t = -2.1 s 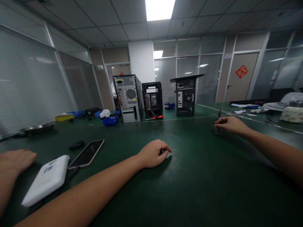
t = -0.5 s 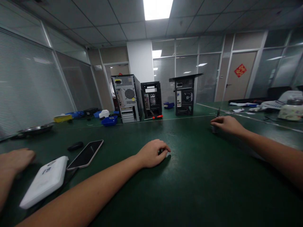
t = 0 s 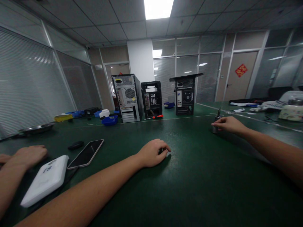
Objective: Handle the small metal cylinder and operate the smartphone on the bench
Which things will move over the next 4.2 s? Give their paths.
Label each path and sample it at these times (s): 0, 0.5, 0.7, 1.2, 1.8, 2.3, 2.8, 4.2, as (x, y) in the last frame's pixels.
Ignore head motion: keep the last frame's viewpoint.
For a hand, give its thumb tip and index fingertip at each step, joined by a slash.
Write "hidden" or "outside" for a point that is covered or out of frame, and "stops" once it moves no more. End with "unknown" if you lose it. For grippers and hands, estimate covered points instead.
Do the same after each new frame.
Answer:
small metal cylinder: (215, 129) (201, 136) (194, 139) (172, 150) (171, 144) (171, 147) hidden (212, 128)
left hand: (168, 152)/(171, 153) (168, 152)/(171, 153) (168, 150)/(170, 150) (168, 150)/(168, 154) (166, 147)/(169, 146) (168, 147)/(168, 151) (169, 148)/(172, 144) unknown
right hand: (212, 125)/(215, 126) (206, 125)/(203, 126) (187, 132)/(182, 131) (170, 155)/(162, 142) (174, 144)/(168, 142) (171, 149)/(169, 147) (202, 123)/(202, 125) (211, 124)/(211, 124)

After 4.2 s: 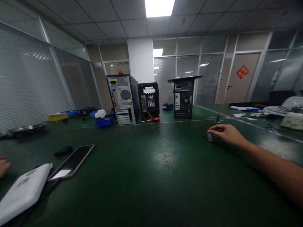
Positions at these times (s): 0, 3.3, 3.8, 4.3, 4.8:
small metal cylinder: (210, 136) (202, 133) stops

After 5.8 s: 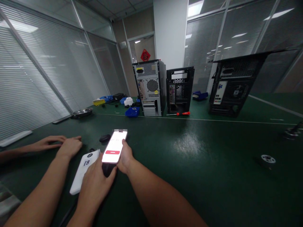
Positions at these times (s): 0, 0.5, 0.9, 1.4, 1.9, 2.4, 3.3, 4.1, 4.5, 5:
left hand: (114, 165)/(107, 152) (112, 162)/(100, 155) (112, 161)/(100, 154) (113, 162)/(101, 154) (115, 163)/(104, 153) stops
right hand: (123, 140)/(114, 142) (123, 141)/(113, 143) (113, 154)/(115, 144) (119, 146)/(112, 145) (123, 139)/(116, 141) (125, 137)/(116, 140) (127, 137)/(119, 141) (127, 136)/(119, 141) (121, 142)/(120, 142) (121, 142)/(120, 142)

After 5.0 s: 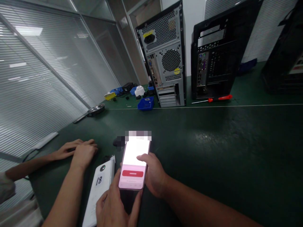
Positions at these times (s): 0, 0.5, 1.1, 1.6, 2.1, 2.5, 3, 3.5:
left hand: (135, 190)/(123, 168) (135, 189)/(122, 169) (106, 152)/(105, 154) (101, 150)/(97, 155) (102, 150)/(97, 155) (101, 151)/(97, 154) (106, 151)/(106, 153) (136, 190)/(121, 165)
right hand: (137, 156)/(136, 153) (136, 157)/(136, 153) (143, 146)/(133, 151) (140, 148)/(135, 151) (144, 144)/(132, 149) (141, 155)/(134, 153) (138, 167)/(136, 157) (140, 166)/(135, 154)

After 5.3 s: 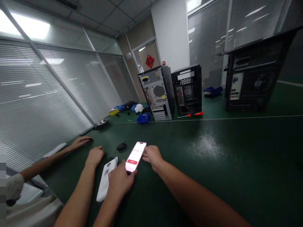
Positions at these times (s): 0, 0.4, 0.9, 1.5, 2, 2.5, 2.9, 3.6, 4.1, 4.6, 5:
small metal cylinder: hidden outside (250, 173) (211, 170) (213, 164) (213, 164) (214, 164) (216, 165) (215, 165) (210, 156) (206, 153)
left hand: (133, 169)/(125, 160) (133, 169)/(126, 164) (224, 203)/(211, 167) (216, 171)/(214, 165) (216, 168)/(213, 161) (217, 171)/(212, 165) (221, 173)/(212, 167) (220, 173)/(213, 165) (220, 173)/(213, 165) (176, 154)/(173, 151) (102, 151)/(105, 159)
right hand: (141, 148)/(140, 148) (188, 153)/(182, 140) (279, 157)/(280, 151) (258, 156)/(255, 153) (218, 164)/(211, 158) (218, 164)/(218, 162) (218, 165)/(215, 160) (218, 164)/(216, 160) (218, 165)/(215, 161) (159, 170)/(154, 163) (139, 181)/(132, 163)

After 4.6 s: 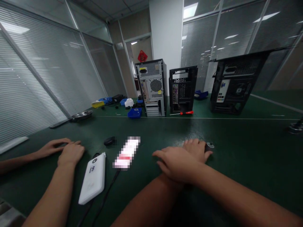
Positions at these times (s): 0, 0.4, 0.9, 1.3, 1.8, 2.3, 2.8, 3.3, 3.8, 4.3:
small metal cylinder: (209, 147) (206, 145) (205, 145) (204, 144) (208, 146) stops
left hand: (176, 146)/(171, 144) (90, 143)/(92, 153) (92, 141)/(97, 153) (111, 141)/(112, 151) (212, 150)/(200, 152) (210, 152)/(207, 147) (210, 152)/(202, 148) (210, 152)/(200, 148) (209, 152)/(199, 148) (140, 146)/(144, 149)
right hand: (161, 163)/(153, 156) (135, 176)/(125, 158) (135, 179)/(126, 158) (136, 178)/(127, 158) (137, 176)/(128, 157) stops

